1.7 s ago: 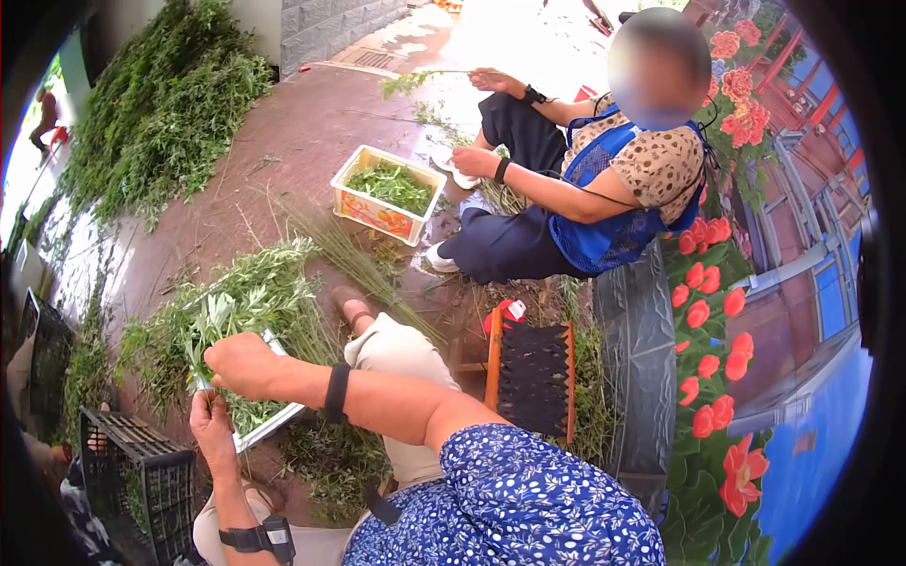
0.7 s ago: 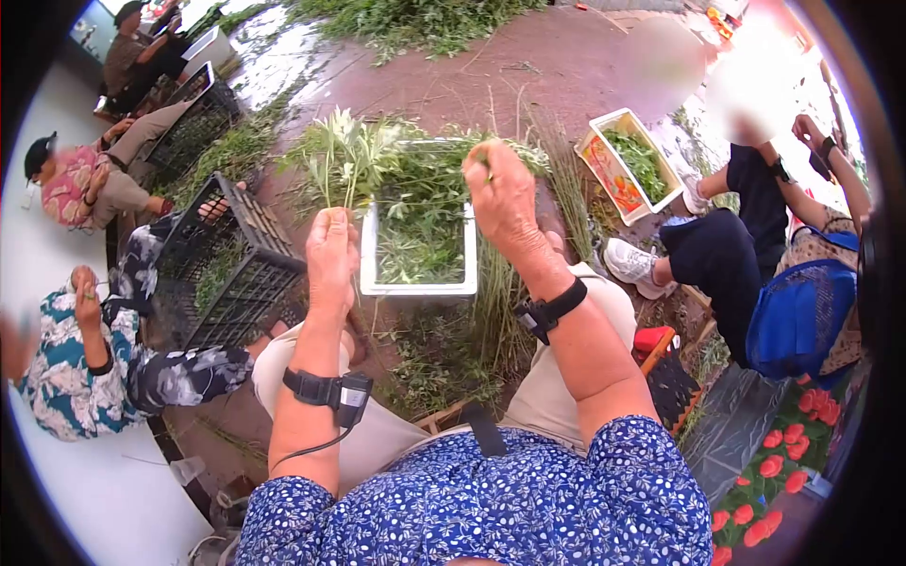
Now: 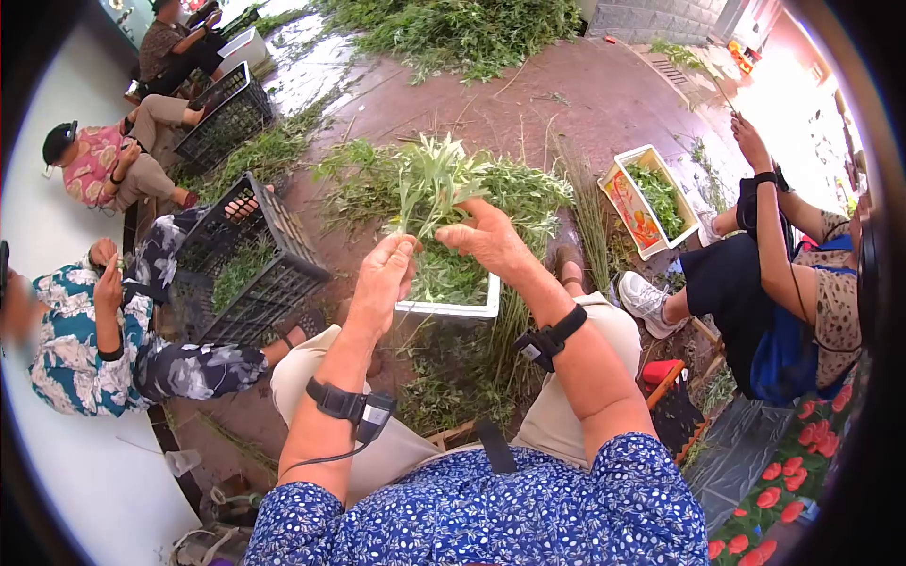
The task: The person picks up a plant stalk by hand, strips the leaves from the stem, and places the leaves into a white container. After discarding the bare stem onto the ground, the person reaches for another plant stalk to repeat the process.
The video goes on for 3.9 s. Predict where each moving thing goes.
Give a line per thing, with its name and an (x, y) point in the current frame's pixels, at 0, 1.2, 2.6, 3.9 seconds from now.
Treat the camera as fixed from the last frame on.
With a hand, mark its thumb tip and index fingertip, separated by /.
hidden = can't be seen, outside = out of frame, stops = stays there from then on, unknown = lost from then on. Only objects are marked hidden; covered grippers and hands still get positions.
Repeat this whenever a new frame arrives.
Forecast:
leafy plant stalk: (422, 205) (418, 210) (448, 225) (453, 211)
left hand: (406, 243)/(417, 247) (410, 249)/(416, 245) (451, 262)/(456, 250) (446, 257)/(450, 253)
right hand: (442, 229)/(447, 205) (490, 197)/(494, 185) (453, 242)/(449, 214) (456, 223)/(452, 220)

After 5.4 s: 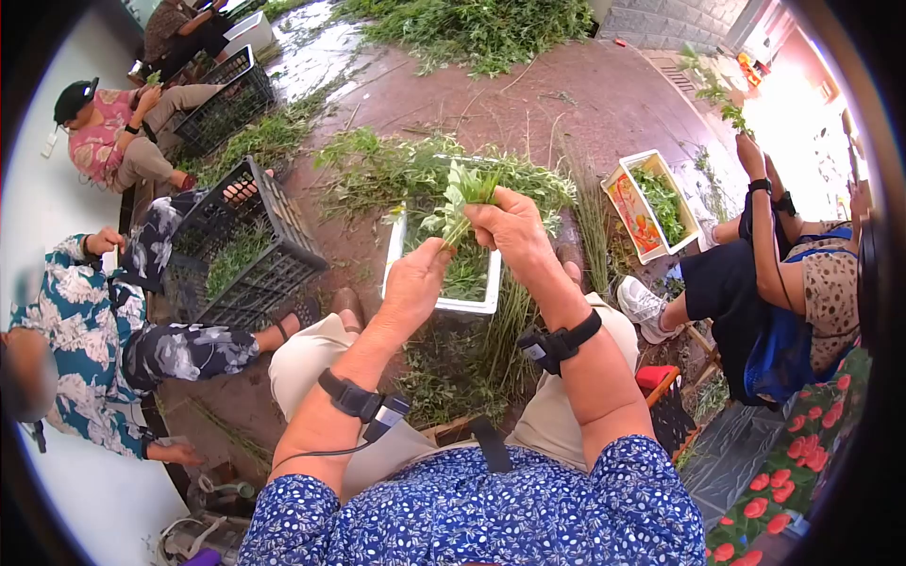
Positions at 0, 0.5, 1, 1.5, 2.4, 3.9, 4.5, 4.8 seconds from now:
leafy plant stalk: (456, 224) (445, 202) (456, 231) (451, 228) (430, 232) (417, 266) (397, 270) (413, 283)
left hand: (446, 253)/(451, 249) (425, 235)/(437, 240) (438, 258)/(451, 269) (447, 259)/(453, 269) (411, 256)/(423, 250) (413, 259)/(412, 252) (360, 234)/(366, 239) (381, 239)/(386, 249)
right hand: (467, 210)/(466, 210) (490, 210)/(483, 211) (461, 220)/(446, 220) (441, 236)/(440, 236) (457, 232)/(458, 188) (418, 273)/(421, 262) (466, 278)/(468, 274) (447, 260)/(449, 270)

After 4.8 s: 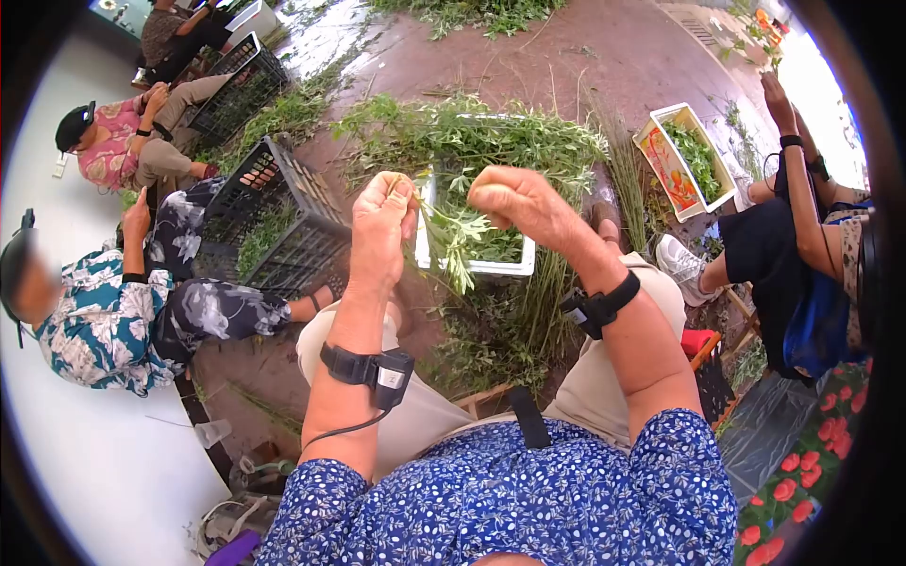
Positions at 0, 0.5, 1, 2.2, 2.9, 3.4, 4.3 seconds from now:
leafy plant stalk: (442, 224) (453, 205) (461, 195) (438, 234) (400, 240) (401, 233) (521, 267)
left hand: (406, 180)/(412, 190) (419, 183)/(422, 184) (424, 173)/(429, 173) (382, 170)/(387, 175) (343, 176)/(347, 178) (340, 169)/(349, 169) (470, 243)/(472, 237)
right hand: (475, 193)/(478, 207) (442, 227)/(438, 217) (446, 204)/(436, 197) (476, 209)/(466, 217) (490, 191)/(493, 188) (440, 283)/(434, 271) (520, 288)/(519, 287)

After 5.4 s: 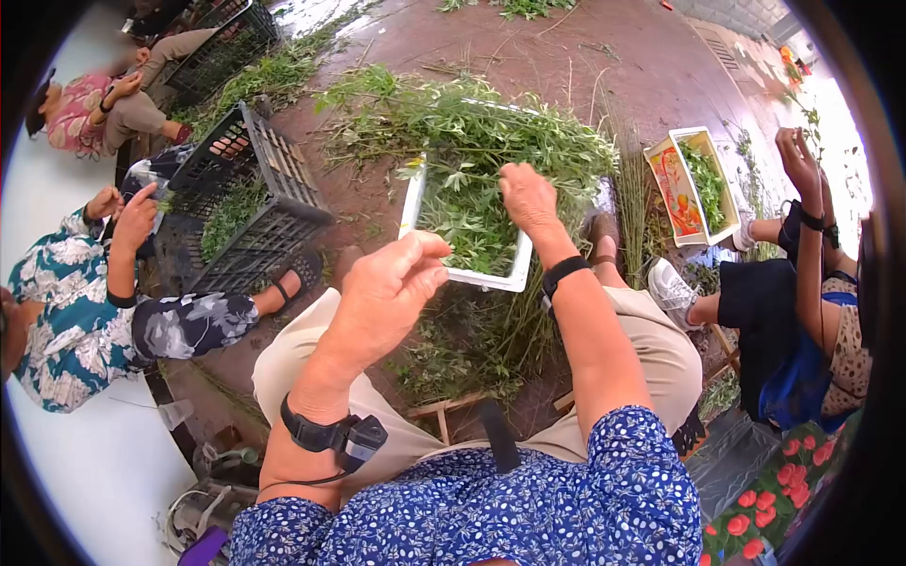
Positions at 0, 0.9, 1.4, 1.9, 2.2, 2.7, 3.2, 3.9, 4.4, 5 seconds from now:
leafy plant stalk: (503, 166) (495, 139) (400, 199) (354, 221) (395, 241) (394, 247) (366, 277) (359, 272) (357, 289) (319, 274)
left hand: (442, 272)/(441, 254) (403, 234)/(405, 213) (422, 244)/(430, 246) (338, 222)/(347, 222) (354, 218)/(362, 216) (376, 238)/(385, 237) (315, 238)/(331, 227) (301, 227)/(310, 222) (290, 226)/(302, 217) (275, 251)/(287, 247)
right hand: (507, 179)/(510, 177) (531, 174)/(532, 173) (459, 308)/(428, 283) (508, 264)/(497, 260) (490, 306)/(474, 285) (468, 312)/(456, 310) (498, 310)/(483, 310) (473, 326)/(460, 336) (453, 362)/(464, 378) (490, 279)/(488, 270)

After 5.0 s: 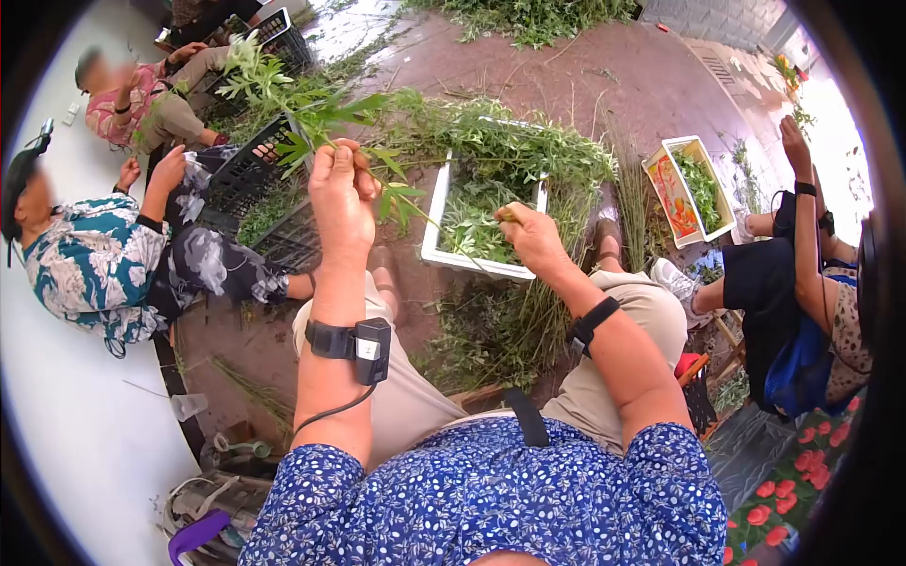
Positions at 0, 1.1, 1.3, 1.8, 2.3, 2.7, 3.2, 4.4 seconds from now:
leafy plant stalk: (371, 173) (415, 118) (423, 115) (435, 125) (406, 114) (439, 109) (490, 114) (489, 111)
left hand: (343, 148)/(351, 148) (429, 134)/(440, 140) (429, 120)/(439, 122) (411, 109)/(422, 106) (396, 110)/(408, 110) (441, 131)/(454, 132) (485, 137)/(491, 144) (479, 138)/(482, 142)
right hand: (503, 224)/(501, 219) (455, 180)/(442, 181) (483, 165)/(461, 181) (480, 180)/(479, 188) (488, 204)/(490, 202) (490, 149)/(484, 134) (503, 160)/(501, 146) (524, 141)/(520, 140)

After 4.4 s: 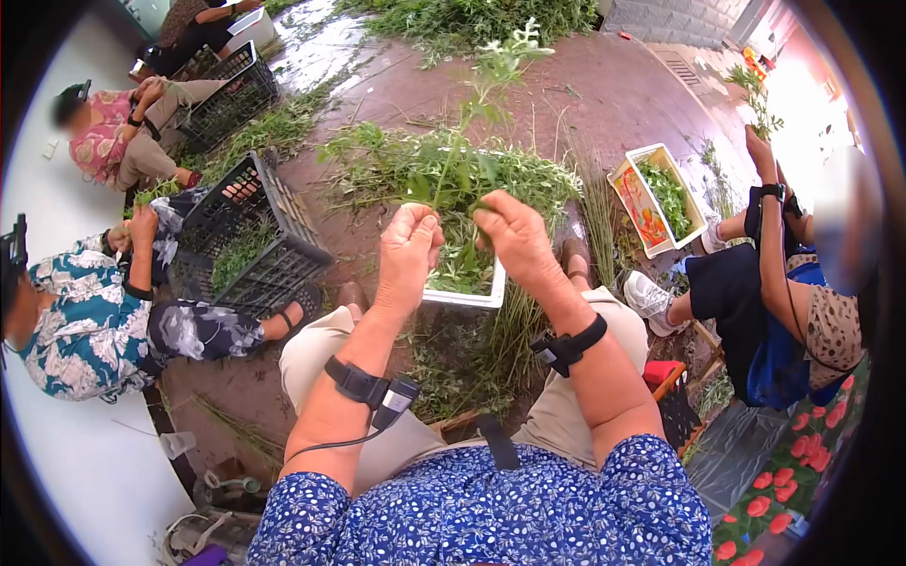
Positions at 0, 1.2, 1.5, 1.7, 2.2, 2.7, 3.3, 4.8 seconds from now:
leafy plant stalk: (442, 184) (473, 211) (454, 194) (461, 194) (388, 184) (407, 190) (458, 198) (446, 182)
left hand: (432, 217)/(435, 220) (448, 231)/(454, 237) (439, 230)/(446, 235) (439, 231)/(442, 238) (387, 208)/(396, 200) (399, 222)/(406, 220) (440, 235)/(445, 237) (421, 224)/(429, 224)
right hand: (478, 216)/(475, 213) (477, 215)/(473, 215) (468, 230)/(453, 218) (462, 234)/(456, 235) (489, 194)/(499, 197) (468, 191)/(462, 182) (458, 219)/(458, 214) (464, 199)/(460, 204)

